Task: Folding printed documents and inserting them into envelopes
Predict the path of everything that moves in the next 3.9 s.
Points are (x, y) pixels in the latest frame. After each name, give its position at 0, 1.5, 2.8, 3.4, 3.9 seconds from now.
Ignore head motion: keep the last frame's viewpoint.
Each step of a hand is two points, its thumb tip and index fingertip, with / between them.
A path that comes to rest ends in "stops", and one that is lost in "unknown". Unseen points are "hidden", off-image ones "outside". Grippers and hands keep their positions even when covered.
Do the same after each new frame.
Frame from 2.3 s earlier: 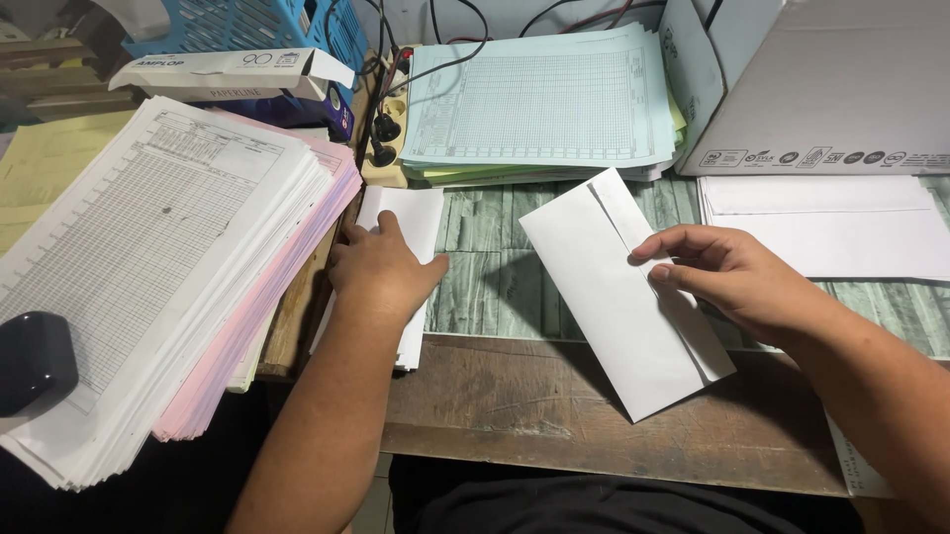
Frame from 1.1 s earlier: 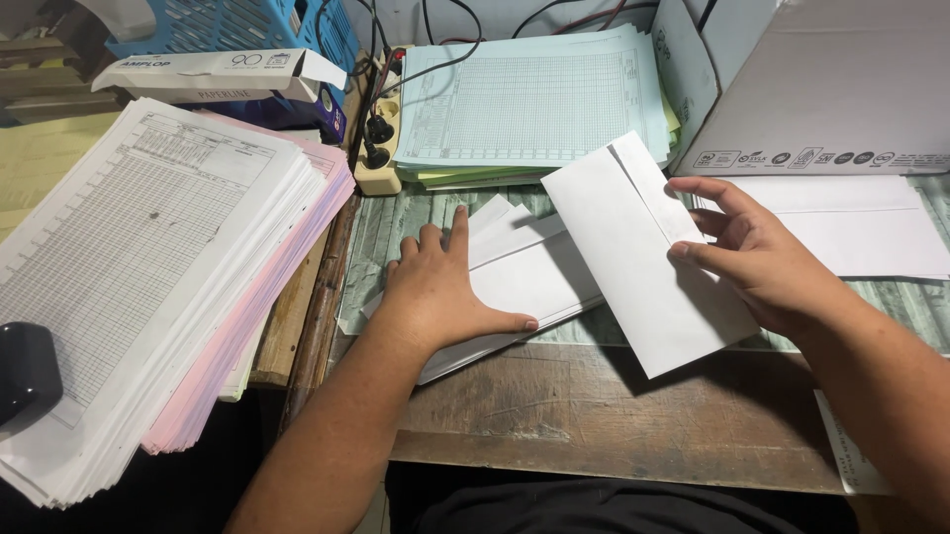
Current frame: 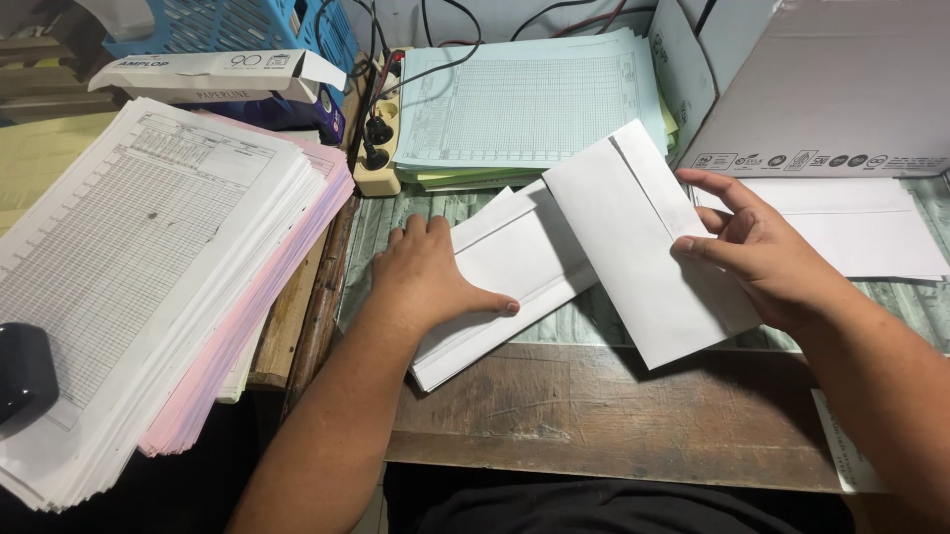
white envelope: (650, 245) (724, 183) (828, 193) (757, 273) (627, 289)
stack of white envelopes: (490, 282) (535, 302) (605, 307) (580, 333) (618, 257)
left hand: (518, 311)/(442, 229) (525, 304)/(526, 251) (585, 295)/(562, 300) (546, 386)/(587, 264) (545, 274)/(558, 233)
right hand: (681, 246)/(674, 178) (781, 208)/(775, 148) (901, 236)/(908, 162) (841, 284)/(832, 259) (708, 297)/(701, 280)

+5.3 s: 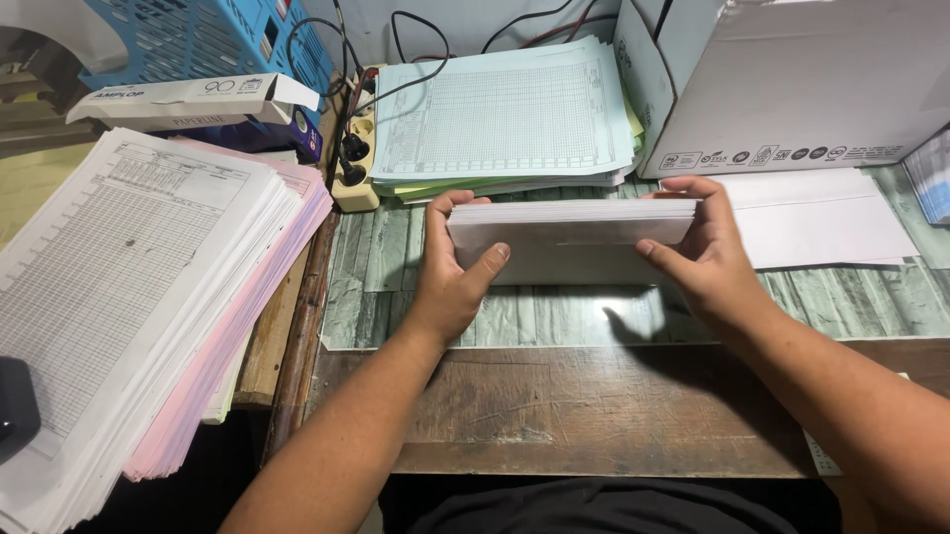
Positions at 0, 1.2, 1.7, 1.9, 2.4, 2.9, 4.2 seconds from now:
stack of white envelopes: (573, 240) (573, 232) (575, 229) (568, 234) (582, 249) (622, 292) (614, 306)
left hand: (508, 248)/(472, 200) (510, 289)/(454, 248) (492, 290)/(472, 264) (506, 260)/(475, 224) (525, 257)/(513, 232) (569, 291)/(561, 248) (492, 252)/(600, 263)
right hand: (643, 244)/(674, 185) (633, 264)/(647, 220) (639, 262)/(653, 220) (643, 267)/(648, 223) (627, 309)/(681, 177) (629, 370)/(592, 224) (606, 394)/(589, 236)

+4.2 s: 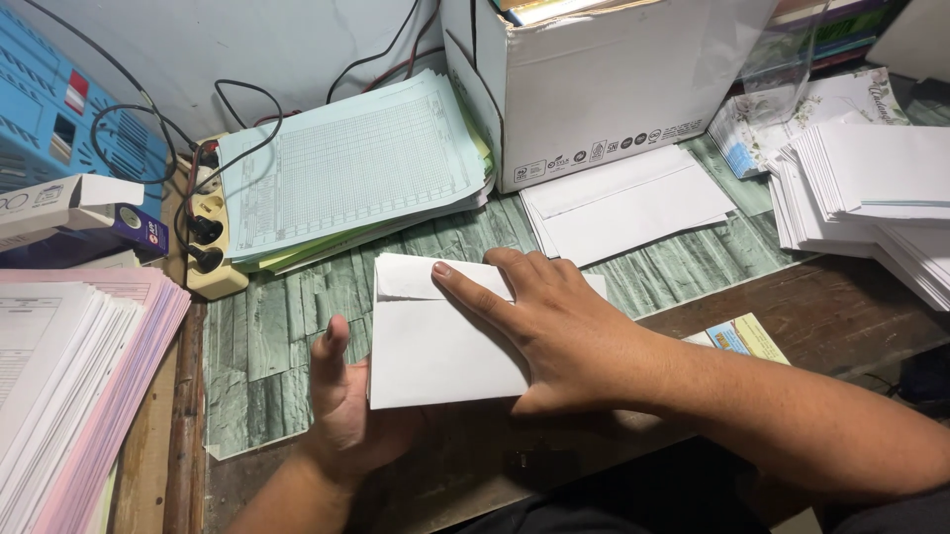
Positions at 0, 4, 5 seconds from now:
stack of white envelopes: (487, 329) (828, 163) hidden
left hand: (334, 319)/(458, 294) (437, 325)/(455, 322) (349, 239)/(342, 222)
right hand: (505, 415)/(441, 271) (779, 179)/(787, 102) (537, 261)/(518, 255)

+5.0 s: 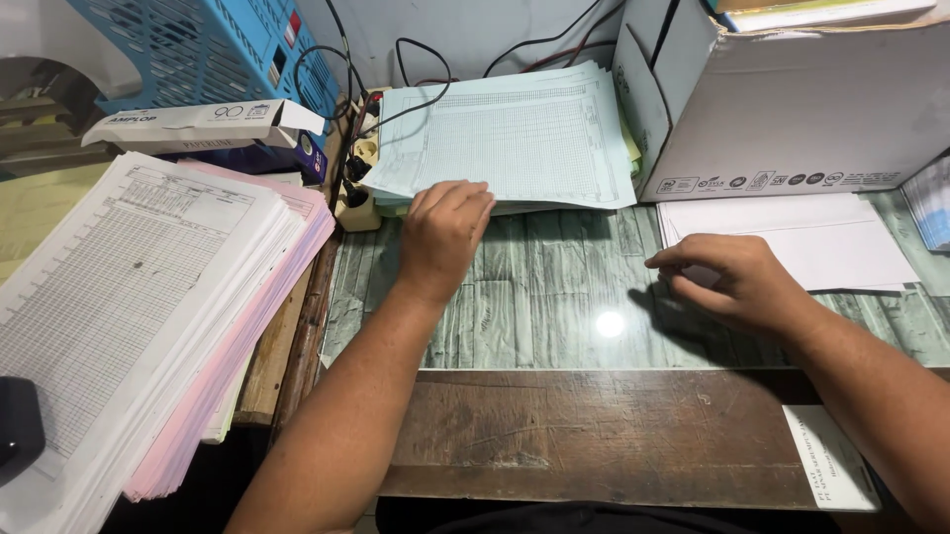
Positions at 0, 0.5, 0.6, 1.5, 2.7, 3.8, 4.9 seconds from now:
light blue printed sheet: (502, 139) (553, 233) (567, 264) (623, 323) (556, 331) (546, 333) (532, 334)
left hand: (492, 208)/(492, 191) (500, 230)/(503, 241) (508, 246)/(513, 251) (510, 213)/(469, 184) (551, 345)/(504, 301) (550, 344)/(533, 290) (577, 379)/(556, 271)
right hand: (672, 278)/(653, 266) (665, 286)/(640, 237) (667, 286)/(634, 232) (676, 291)/(650, 226) (685, 297)/(680, 221) (643, 307)/(643, 263) (587, 443)/(573, 327)

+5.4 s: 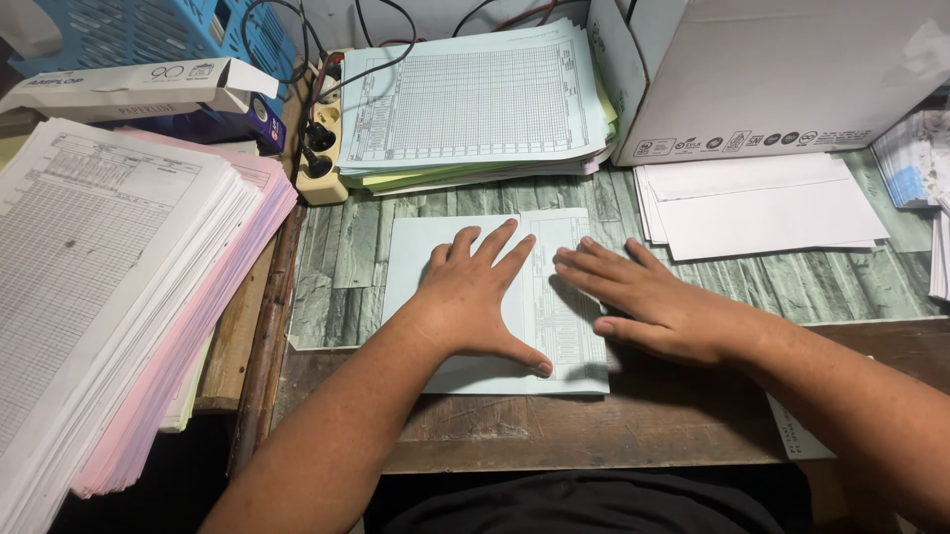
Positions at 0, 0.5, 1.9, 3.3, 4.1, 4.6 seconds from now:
light blue printed sheet: (502, 304) (502, 305) (504, 295) (555, 267) (553, 297) (543, 294)
left hand: (554, 371)/(527, 242) (553, 372)/(527, 243) (555, 361)/(536, 222) (485, 245)/(441, 122) (531, 336)/(542, 271) (521, 271)/(525, 234)
right hand: (585, 329)/(556, 271) (580, 356)/(559, 256) (602, 285)/(608, 200) (649, 266)/(651, 262) (624, 280)/(629, 227) (595, 313)/(576, 293)

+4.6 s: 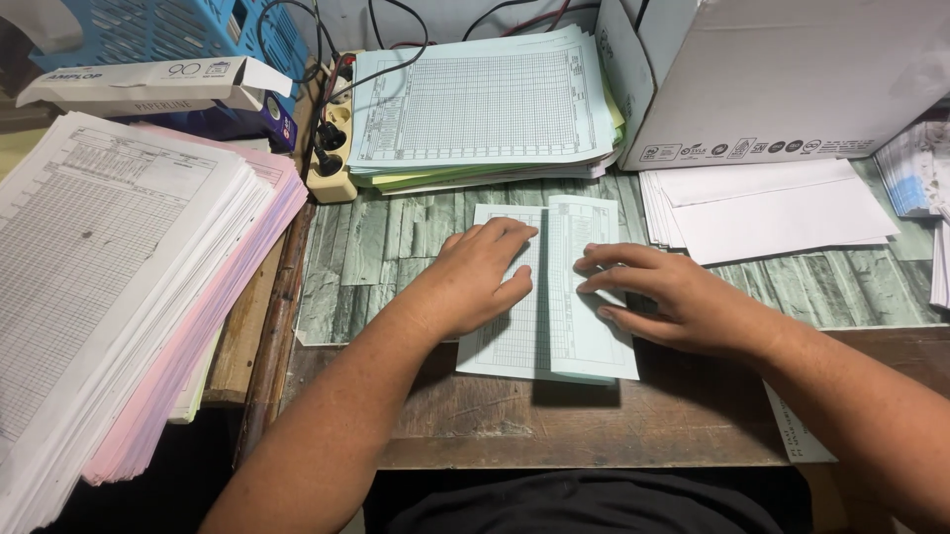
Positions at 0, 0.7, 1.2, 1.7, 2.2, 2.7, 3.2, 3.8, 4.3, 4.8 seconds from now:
light blue printed sheet: (549, 294) (537, 294) (534, 299) (535, 298) (561, 282) (570, 254) (547, 313) (569, 314) stops
left hand: (528, 271)/(532, 235) (542, 311)/(536, 240) (552, 390)/(538, 246) (552, 396)/(551, 229) (571, 358)/(545, 200) (476, 183)/(502, 219) (517, 256)/(485, 235) (547, 306)/(556, 267) (553, 400)/(552, 247) (545, 410)/(560, 247)
right hand: (601, 313)/(582, 293) (585, 317)/(581, 246) (583, 387)/(583, 251) (573, 311)/(577, 229) (616, 279)/(646, 165) (662, 276)/(661, 271) (596, 317)/(587, 290) (606, 318)/(593, 296) (589, 334)/(578, 275) (682, 273)/(652, 215)

